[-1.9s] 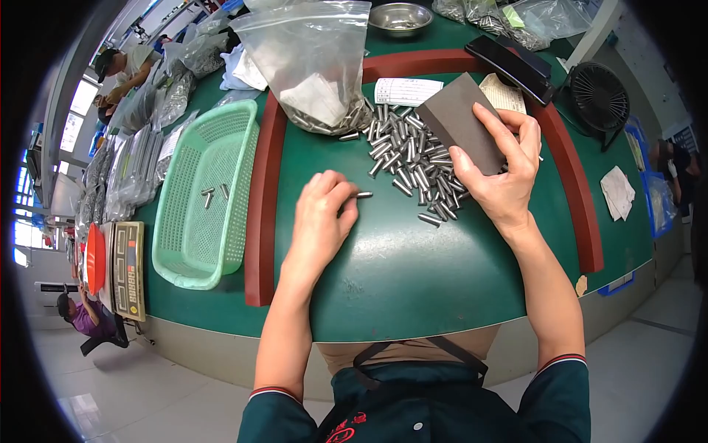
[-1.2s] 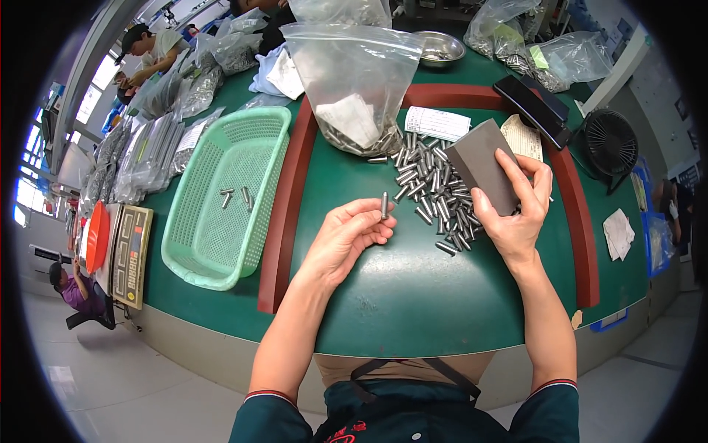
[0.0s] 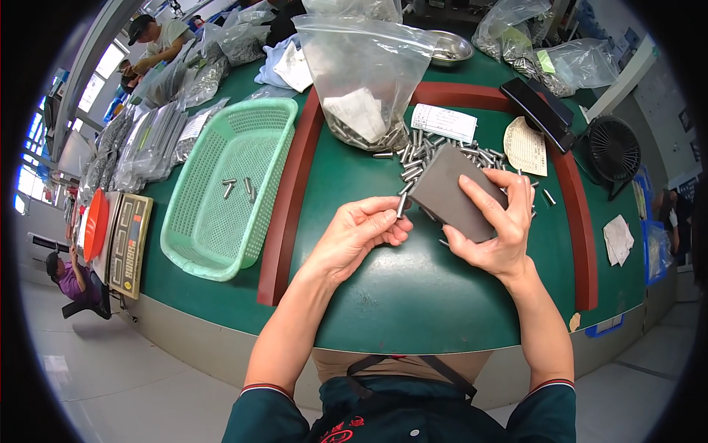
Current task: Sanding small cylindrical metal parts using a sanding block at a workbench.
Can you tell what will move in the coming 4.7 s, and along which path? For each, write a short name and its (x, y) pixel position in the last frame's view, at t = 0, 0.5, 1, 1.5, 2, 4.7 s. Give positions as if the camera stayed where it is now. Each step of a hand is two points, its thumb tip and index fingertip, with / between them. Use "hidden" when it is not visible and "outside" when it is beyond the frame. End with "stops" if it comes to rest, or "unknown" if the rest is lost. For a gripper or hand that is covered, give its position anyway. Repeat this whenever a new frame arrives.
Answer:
gray-brown sanding block: (456, 194) (446, 198) (482, 170) (464, 186) (447, 204) hidden
small cylindrical metal pin: (402, 205) (411, 219) (413, 212) (406, 206) (410, 224) (404, 214)
left hand: (390, 214)/(402, 205) (403, 220)/(414, 215) (404, 222)/(414, 207) (395, 216)/(405, 202) (406, 222)/(415, 211) (404, 218)/(417, 209)
right hand: (450, 228)/(459, 181) (439, 234)/(447, 185) (467, 198)/(489, 158) (453, 221)/(470, 173) (443, 238)/(450, 189) unknown

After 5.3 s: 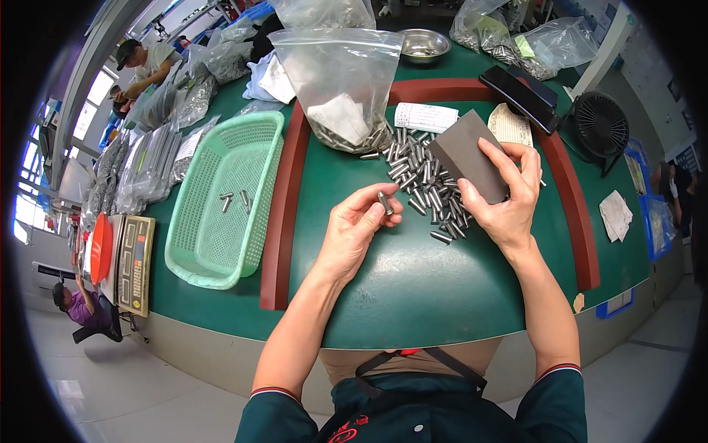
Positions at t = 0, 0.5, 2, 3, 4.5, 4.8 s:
gray-brown sanding block: (472, 156) hidden (467, 162) (440, 184) (436, 190) (442, 180)
left hand: (380, 205)/(392, 187) (377, 201)/(387, 187) (387, 210)/(398, 185) (372, 198)/(383, 200) (376, 206)/(386, 202) (363, 218)/(380, 212)

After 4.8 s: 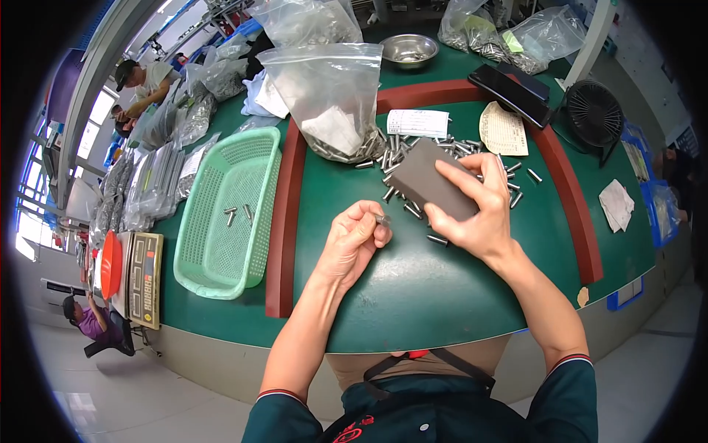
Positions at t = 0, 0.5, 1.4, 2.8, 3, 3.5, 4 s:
gray-brown sanding block: (435, 183) (410, 207) (449, 179) (414, 181) (443, 163) (396, 232) (437, 167)
small cylindrical metal pin: (383, 219) (373, 218) (353, 216) (384, 230) (389, 227) (384, 224) (380, 221)
left hand: (359, 224)/(376, 218) (372, 221)/(382, 209) (339, 219)/(345, 207) (370, 225)/(385, 232) (378, 215)/(384, 232) (370, 208)/(388, 200) (367, 215)/(375, 217)
right hand: (430, 211)/(440, 167) (409, 241)/(411, 193) (438, 210)/(447, 166) (416, 218)/(420, 168) (439, 201)/(452, 151) (396, 271)/(392, 223) (428, 201)/(440, 155)

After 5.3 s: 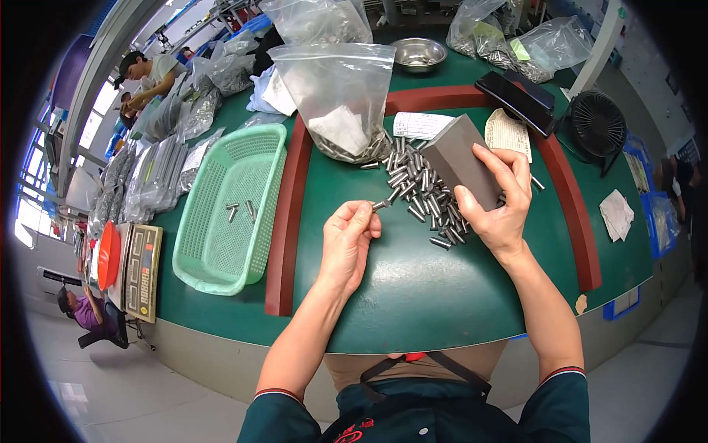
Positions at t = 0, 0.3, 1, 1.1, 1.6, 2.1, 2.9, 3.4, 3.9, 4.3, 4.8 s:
gray-brown sanding block: (464, 162) (459, 166) (444, 188) (402, 251) (456, 182) (471, 160) (473, 160) (473, 159) (476, 159) (473, 157) (468, 161)
small cylindrical metal pin: (379, 205) (380, 203) (380, 206) (376, 208) (361, 214) (390, 218) (390, 218) (388, 219) (385, 211) (314, 207) (228, 204)
left hand: (362, 201)/(369, 211) (365, 202)/(368, 201) (370, 211)/(367, 202) (374, 219)/(375, 209) (348, 219)/(345, 208) (382, 224)/(378, 198) (377, 223)/(376, 188) (376, 224)/(379, 189) (367, 220)/(366, 213) (232, 201)/(216, 188) (388, 207)/(381, 199)
right hand: (453, 196)/(471, 150) (458, 195)/(467, 152) (443, 226)/(448, 173) (416, 273)/(408, 226) (447, 212)/(457, 168) (467, 187)/(480, 147) (468, 186)/(480, 146) (470, 185)/(481, 145) (470, 183)/(482, 144) (468, 184)/(482, 144) (464, 187)/(477, 148)

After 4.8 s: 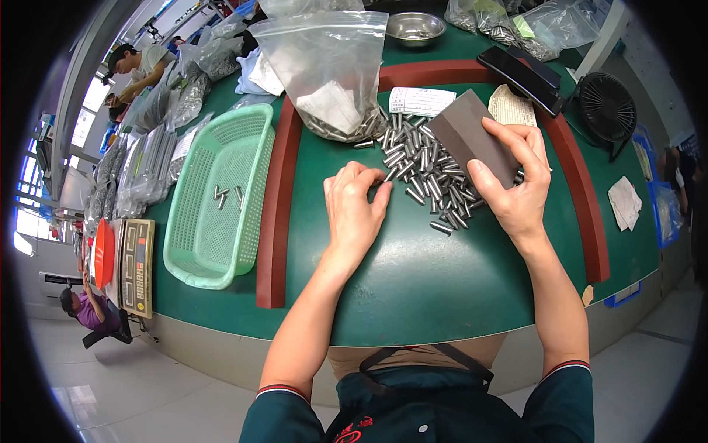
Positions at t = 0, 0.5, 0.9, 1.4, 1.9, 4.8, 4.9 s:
small cylindrical metal pin: (389, 175) (371, 177) (365, 177) (385, 206) (394, 190) (383, 192) (389, 197)
left hand: (385, 188)/(377, 179) (357, 183)/(360, 178) (347, 185)/(361, 178) (372, 222)/(393, 215) (389, 204)/(385, 187) (382, 196)/(395, 186) (392, 206)/(396, 189)

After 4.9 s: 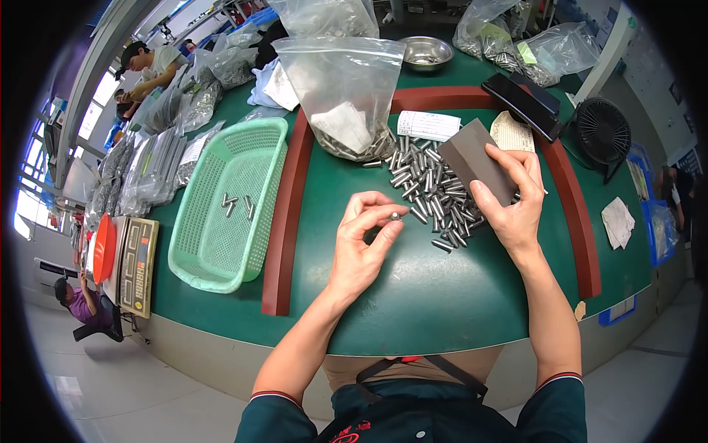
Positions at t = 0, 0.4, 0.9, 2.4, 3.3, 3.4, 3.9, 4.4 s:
gray-brown sanding block: (478, 165) (478, 164) (478, 165) (419, 217) (418, 219) (401, 240) (452, 174) (412, 216)
left hand: (397, 224)/(401, 209) (378, 211)/(383, 195) (367, 208)/(378, 201) (370, 218)/(376, 209) (369, 211)/(381, 203) (374, 212)/(385, 203) (375, 218)/(388, 214) (385, 218)/(393, 215)
right hand: (470, 188)/(484, 151) (469, 188)/(485, 151) (469, 189)/(482, 152) (426, 245)/(429, 196) (419, 258)/(421, 208) (410, 264)/(408, 213) (438, 215)/(452, 168) (418, 243)/(421, 194)

